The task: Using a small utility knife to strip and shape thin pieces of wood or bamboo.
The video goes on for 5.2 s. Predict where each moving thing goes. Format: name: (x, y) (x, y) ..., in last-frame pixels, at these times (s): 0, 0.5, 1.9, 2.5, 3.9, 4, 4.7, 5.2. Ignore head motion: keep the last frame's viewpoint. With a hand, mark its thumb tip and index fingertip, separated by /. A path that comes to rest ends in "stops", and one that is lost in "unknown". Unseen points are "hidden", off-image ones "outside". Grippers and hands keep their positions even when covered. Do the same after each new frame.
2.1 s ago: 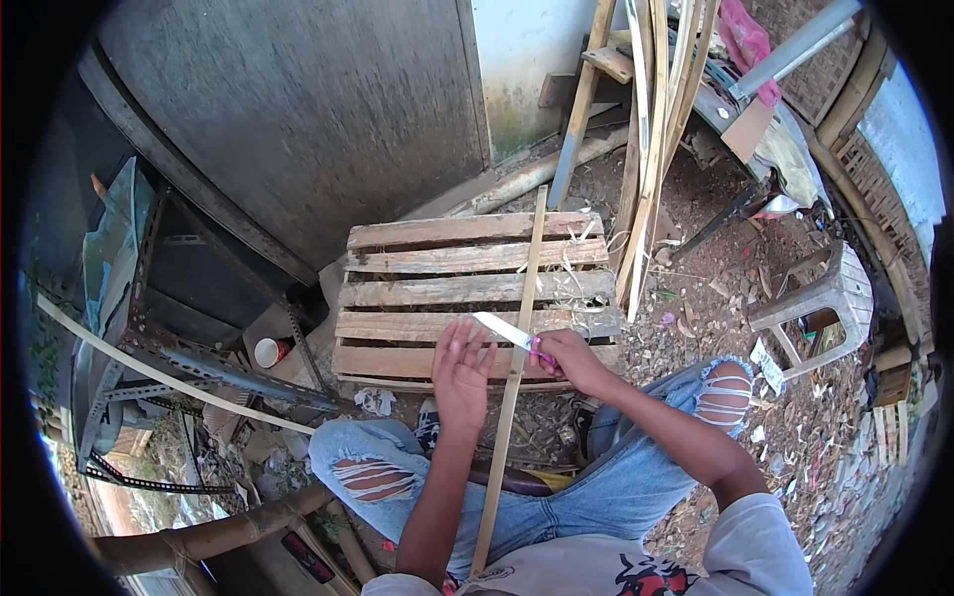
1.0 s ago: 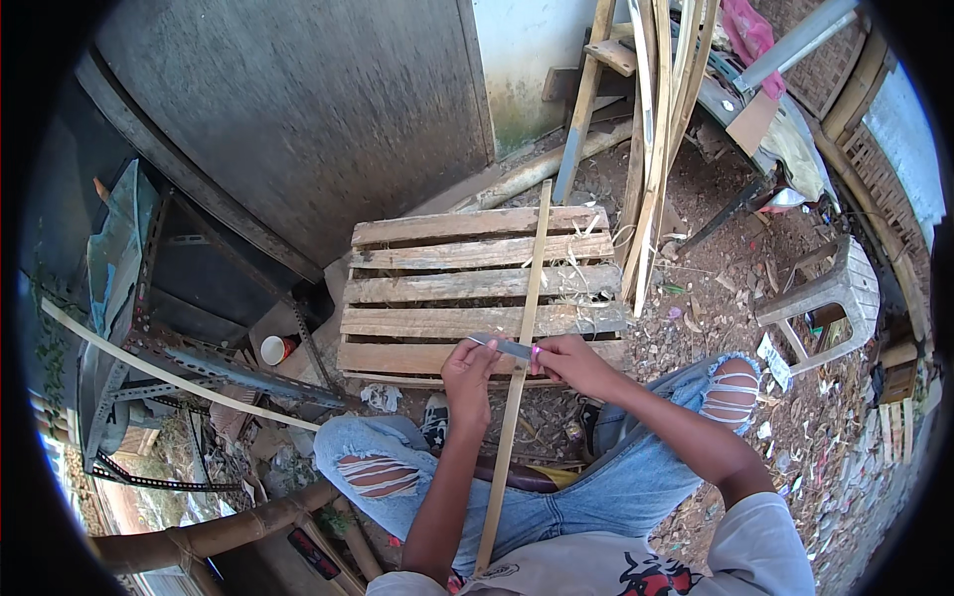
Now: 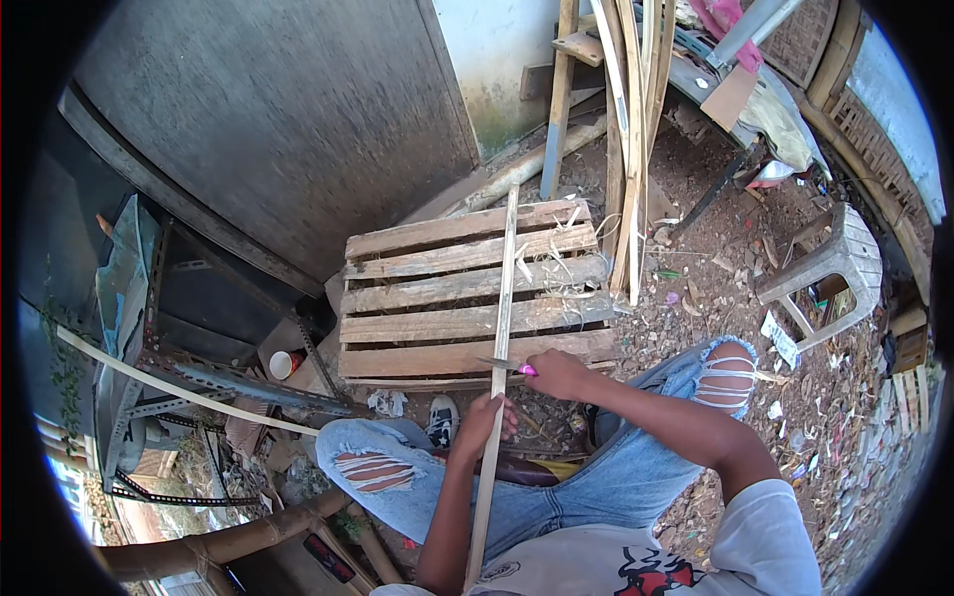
small knife with pink handle: (516, 367) (513, 398) (526, 328) (539, 316) (532, 318) (526, 355) (533, 288) (520, 304)
left hand: (502, 395)/(509, 404) (518, 402)/(516, 411) (512, 399)/(509, 404) (513, 399)/(520, 417) (513, 425)/(511, 430) (512, 427)/(509, 434) (511, 427)/(513, 435) (511, 426)/(519, 442)
right hand: (528, 377)/(536, 368) (531, 405)/(541, 400) (541, 341)/(552, 342) (554, 326)/(565, 328) (547, 325)/(559, 323) (543, 350)/(553, 344) (548, 297)/(560, 293) (537, 309)/(549, 307)

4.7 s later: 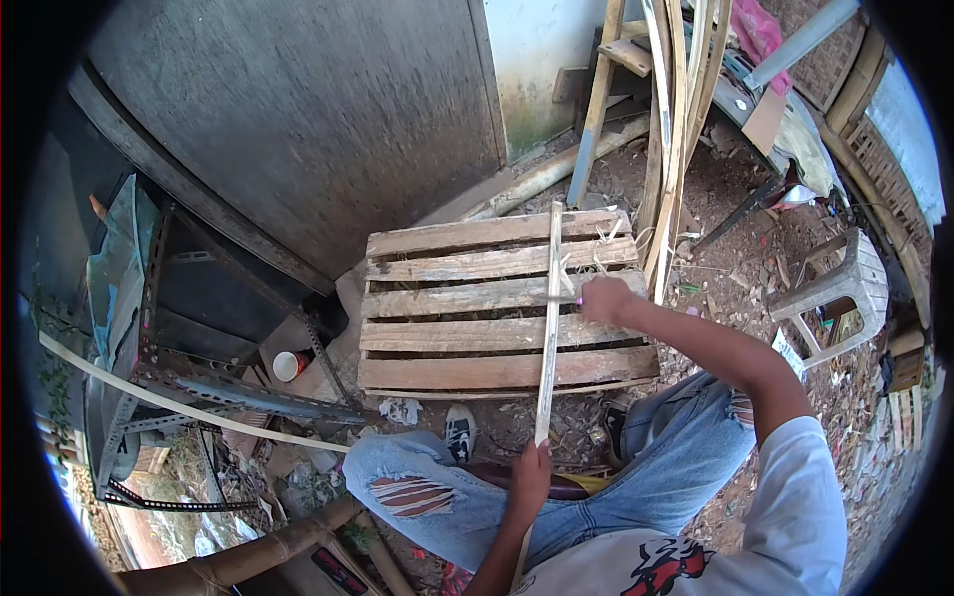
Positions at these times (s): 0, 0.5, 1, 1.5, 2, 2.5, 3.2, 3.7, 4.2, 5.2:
small knife with pink handle: (568, 299) (554, 316) (563, 356) (553, 409) (582, 323) (565, 346) (552, 361) (574, 327) (555, 316) (560, 236)
long thin bamboo strip: (546, 392) (548, 390) (549, 404) (539, 428) (542, 435) (538, 428) (540, 414) (533, 409) (528, 388) (535, 362)
left hand: (545, 443)/(544, 451) (544, 442)/(551, 458) (541, 445)/(551, 466) (535, 480)/(544, 497) (537, 475)/(546, 492) (535, 470)/(545, 489) (536, 468)/(533, 464) (531, 393)/(531, 396) (532, 397)/(541, 404) (545, 330)/(558, 336)
right hand: (584, 309)/(595, 305) (573, 322)/(583, 320) (584, 363)/(592, 359) (574, 415)/(583, 409) (591, 335)/(603, 336) (579, 358)/(590, 357) (565, 369)/(578, 363) (582, 341)/(596, 336) (565, 339)/(578, 335) (570, 258)/(581, 258)

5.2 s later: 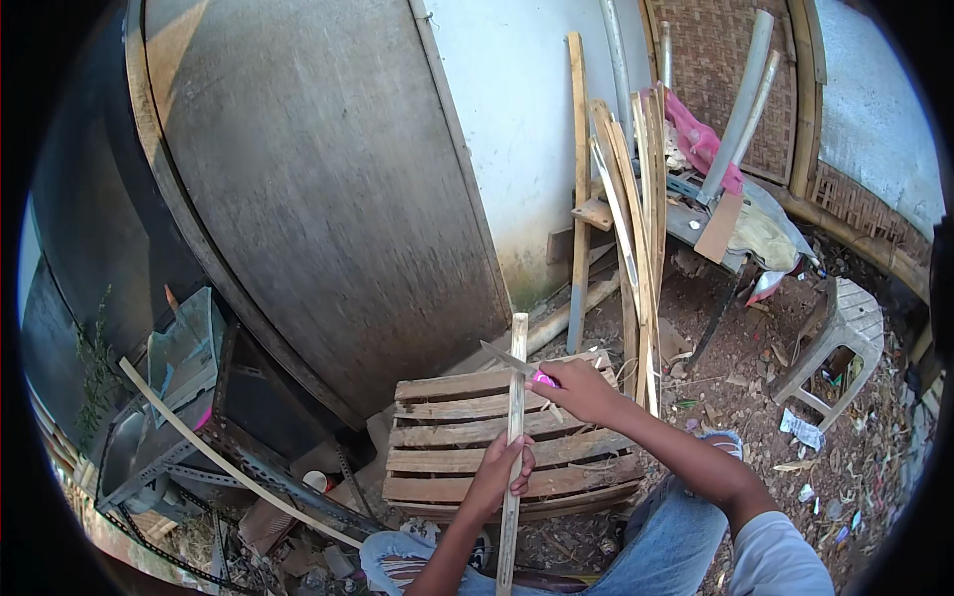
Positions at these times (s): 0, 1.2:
small knife with pink handle: (526, 371) (565, 349)
left hand: (520, 438)/(532, 443) (541, 460)/(539, 467)
right hand: (532, 385)/(547, 386) (566, 349)/(587, 363)

